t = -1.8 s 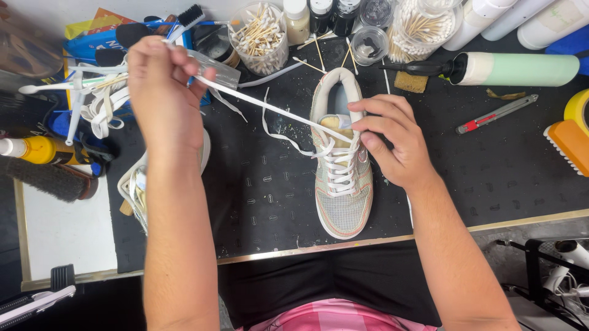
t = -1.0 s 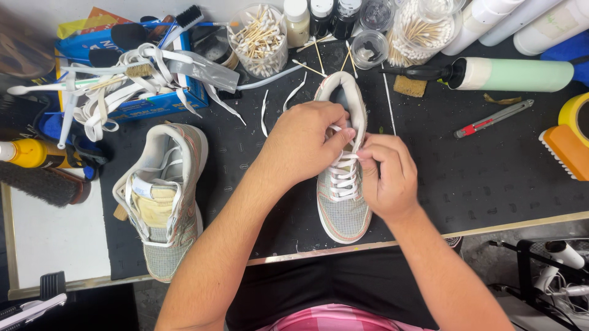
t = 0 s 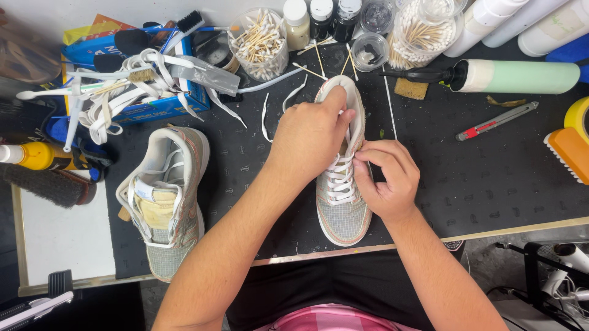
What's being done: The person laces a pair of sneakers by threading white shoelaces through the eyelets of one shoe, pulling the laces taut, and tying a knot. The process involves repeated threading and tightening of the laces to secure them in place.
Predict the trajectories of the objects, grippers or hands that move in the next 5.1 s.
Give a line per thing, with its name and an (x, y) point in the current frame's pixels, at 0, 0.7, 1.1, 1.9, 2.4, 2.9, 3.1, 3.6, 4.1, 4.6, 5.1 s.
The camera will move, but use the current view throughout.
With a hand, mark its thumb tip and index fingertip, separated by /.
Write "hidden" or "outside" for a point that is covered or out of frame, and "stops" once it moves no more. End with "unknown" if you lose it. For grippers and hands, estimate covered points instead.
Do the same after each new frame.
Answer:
white shoelace: (341, 170) (339, 166) (343, 159) (348, 151) (345, 166) (343, 161) (344, 155) (331, 176) (344, 174) (351, 152) (342, 173)
left hand: (352, 114)/(337, 110) (352, 123)/(343, 108) (344, 164)/(337, 153) (349, 172)/(340, 167) (346, 172)/(336, 166) (349, 168)/(340, 160) (354, 165)/(344, 156) (339, 186)/(336, 178) (357, 178)/(348, 172) (359, 162)/(350, 157) (339, 178)/(328, 159)
right hand: (356, 157)/(363, 153) (359, 150)/(353, 140) (354, 143)/(350, 137) (349, 132)/(346, 117) (337, 134)/(332, 106) (335, 132)/(328, 104) (331, 130)/(327, 104) (336, 140)/(327, 113) (342, 151)/(325, 130) (345, 136)/(331, 104) (336, 123)/(342, 103)

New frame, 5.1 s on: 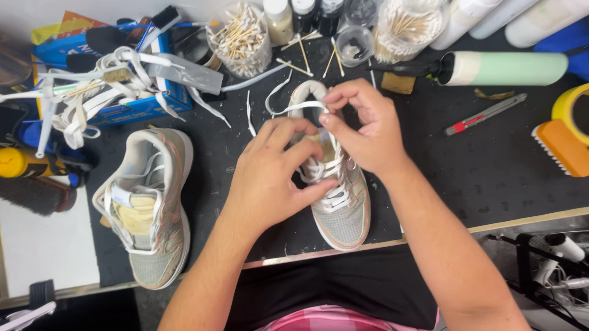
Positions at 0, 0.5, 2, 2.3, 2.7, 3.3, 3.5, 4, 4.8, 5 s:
left hand: (326, 174)/(314, 154) (308, 150)/(303, 139) (329, 179)/(329, 161) (333, 175)/(330, 163) (332, 166)/(332, 159) (312, 169)/(311, 155) (310, 169)/(313, 152) (311, 172)/(309, 152) stops
right hand: (323, 119)/(329, 98) (340, 127)/(343, 114) (347, 169)/(348, 158) (349, 172)/(353, 165) (348, 175)/(356, 168) (337, 184)/(330, 165) (335, 178)/(333, 167) (328, 178)/(324, 165) (326, 175)/(324, 163) (332, 175)/(326, 164)

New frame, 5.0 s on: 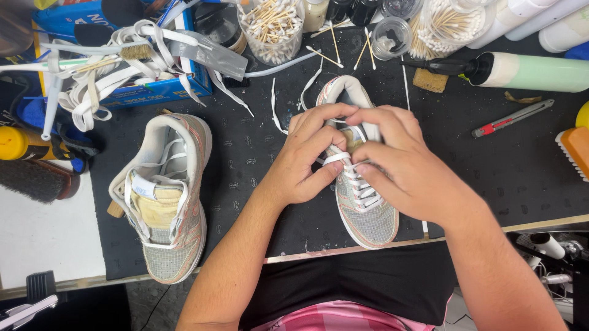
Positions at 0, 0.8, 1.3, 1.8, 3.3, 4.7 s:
white shoelace: (351, 170) (361, 169) (363, 170) (361, 170) (352, 170) (352, 170)
left hand: (341, 170)/(340, 149) (368, 142)/(364, 130) (364, 149)/(365, 124) (358, 136)/(356, 120) (365, 142)/(363, 128) (357, 141)/(343, 137)
right hand: (363, 172)/(357, 160) (389, 158)/(386, 156) (389, 156)/(385, 157) (385, 154)/(385, 153) (344, 201)/(390, 128) (338, 200)/(381, 134)

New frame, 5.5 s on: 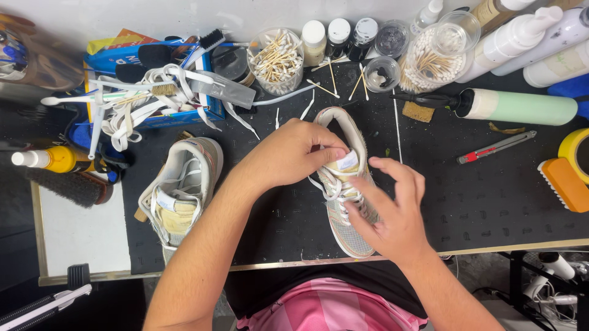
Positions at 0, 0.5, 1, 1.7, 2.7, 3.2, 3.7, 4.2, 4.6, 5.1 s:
white shoelace: (342, 192) (344, 191) (345, 177) (332, 163) (352, 173) (350, 177) (345, 181) (347, 184) (345, 188) (345, 188)
left hand: (340, 156)/(346, 153) (312, 156)/(328, 149) (339, 161)/(340, 141) (316, 101)/(327, 98) (344, 144)/(350, 135) (319, 138)/(334, 128) (317, 137)/(320, 126) (344, 165)/(329, 140) (306, 144)/(304, 131) (325, 185)/(305, 125)
right hand: (346, 205)/(355, 175) (344, 183)/(347, 176) (365, 145)/(375, 117) (337, 164)/(334, 134) (395, 133)/(395, 118) (377, 150)/(377, 136) (349, 143)/(345, 136) (364, 151)/(355, 136) (342, 169)/(341, 138) (329, 207)/(356, 146)

